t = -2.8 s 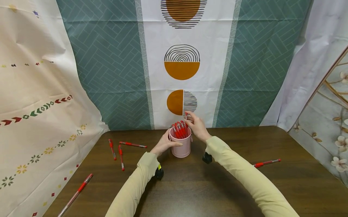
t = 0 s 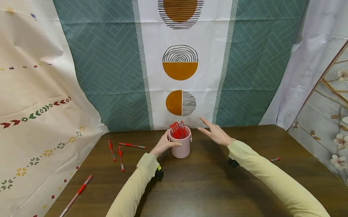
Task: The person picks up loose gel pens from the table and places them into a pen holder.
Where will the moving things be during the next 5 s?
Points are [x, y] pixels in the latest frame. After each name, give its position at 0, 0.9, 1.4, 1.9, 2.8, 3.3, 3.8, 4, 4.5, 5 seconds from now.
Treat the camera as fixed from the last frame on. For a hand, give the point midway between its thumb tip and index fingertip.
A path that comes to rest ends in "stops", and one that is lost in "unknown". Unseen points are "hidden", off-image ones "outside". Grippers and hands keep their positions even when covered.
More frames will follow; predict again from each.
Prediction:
red gel pen: [273, 160] [273, 160] [273, 160] [273, 160] [273, 160] [251, 165] [248, 160] [248, 158] [262, 153] [240, 145]
right hand: [198, 123] [219, 136] [230, 149] [240, 161] [246, 165] [248, 164] [252, 158] [252, 156] [250, 151] [244, 144]

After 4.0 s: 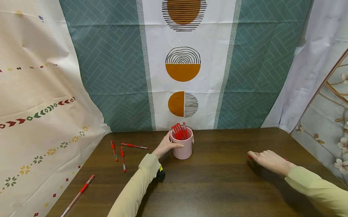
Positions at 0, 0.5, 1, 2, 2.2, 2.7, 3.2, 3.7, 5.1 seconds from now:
red gel pen: [251, 158] [265, 153] [243, 145] [218, 129] [213, 127] [209, 117] [204, 116] [195, 114] [188, 128]
right hand: [255, 158] [252, 153] [246, 146] [219, 134] [213, 130] [206, 120] [200, 107] [193, 103] [185, 122]

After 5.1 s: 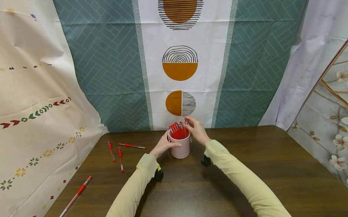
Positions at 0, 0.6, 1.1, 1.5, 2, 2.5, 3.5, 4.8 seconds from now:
right hand: [182, 122] [181, 124] [182, 123] [184, 121] [187, 131] [182, 133] [179, 135] [179, 135]

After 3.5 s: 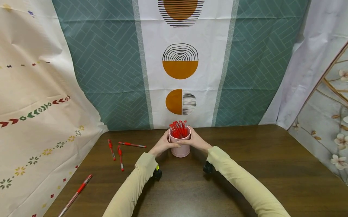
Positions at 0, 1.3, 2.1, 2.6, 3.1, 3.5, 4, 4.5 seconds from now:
red gel pen: [111, 149] [111, 149] [111, 149] [111, 149] [111, 149] [111, 149] [112, 142] [115, 142]
left hand: [177, 136] [161, 131] [126, 126] [109, 136] [108, 143] [103, 148] [109, 148] [110, 149]

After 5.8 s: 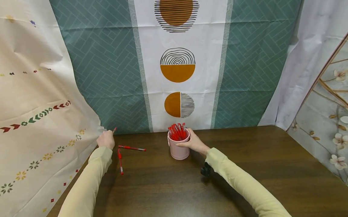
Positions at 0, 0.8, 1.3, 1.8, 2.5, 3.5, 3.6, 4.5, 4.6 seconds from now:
red gel pen: [114, 131] [121, 122] [127, 120] [136, 121] [148, 116] [169, 121] [169, 121] [171, 126] [171, 127]
left hand: [108, 137] [115, 129] [123, 122] [135, 119] [147, 113] [168, 117] [168, 117] [169, 123] [168, 123]

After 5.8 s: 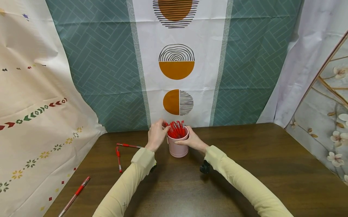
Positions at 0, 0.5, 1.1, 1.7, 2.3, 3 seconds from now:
left hand: [167, 126] [167, 128] [165, 124] [154, 125] [137, 136] [110, 146]

